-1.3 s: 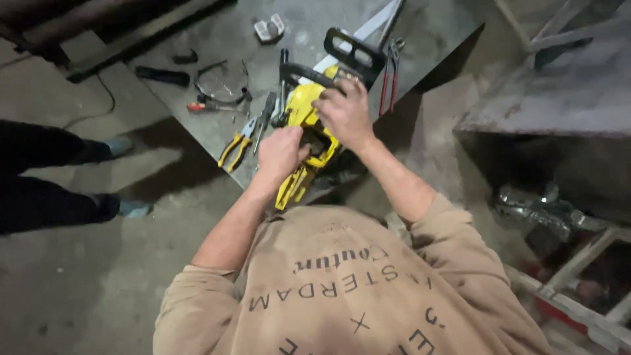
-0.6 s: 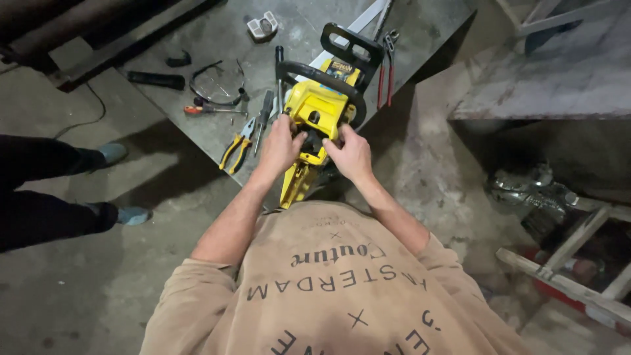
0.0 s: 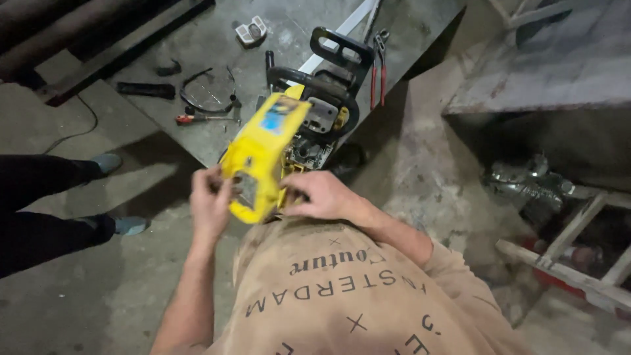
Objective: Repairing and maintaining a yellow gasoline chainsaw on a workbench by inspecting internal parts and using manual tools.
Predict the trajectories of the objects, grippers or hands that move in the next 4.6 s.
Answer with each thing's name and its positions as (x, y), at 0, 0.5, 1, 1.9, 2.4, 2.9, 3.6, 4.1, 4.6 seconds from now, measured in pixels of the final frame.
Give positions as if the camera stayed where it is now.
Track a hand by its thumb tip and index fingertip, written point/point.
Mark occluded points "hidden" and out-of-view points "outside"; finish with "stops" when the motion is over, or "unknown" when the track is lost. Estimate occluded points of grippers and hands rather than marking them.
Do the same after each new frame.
yellow chainsaw top cover: (262, 154) (191, 47) (228, 56) hidden hidden hidden hidden hidden hidden
left hand: (229, 181)/(221, 172) (164, 41)/(152, 39) (198, 47)/(189, 51) (293, 160)/(285, 159) (290, 161)/(287, 163) (286, 161)/(285, 162) (289, 160)/(290, 164) stops
right hand: (287, 203)/(286, 181) (325, 199)/(323, 193) (331, 195)/(329, 189) (307, 148)/(302, 144) (305, 146)/(300, 146) stops

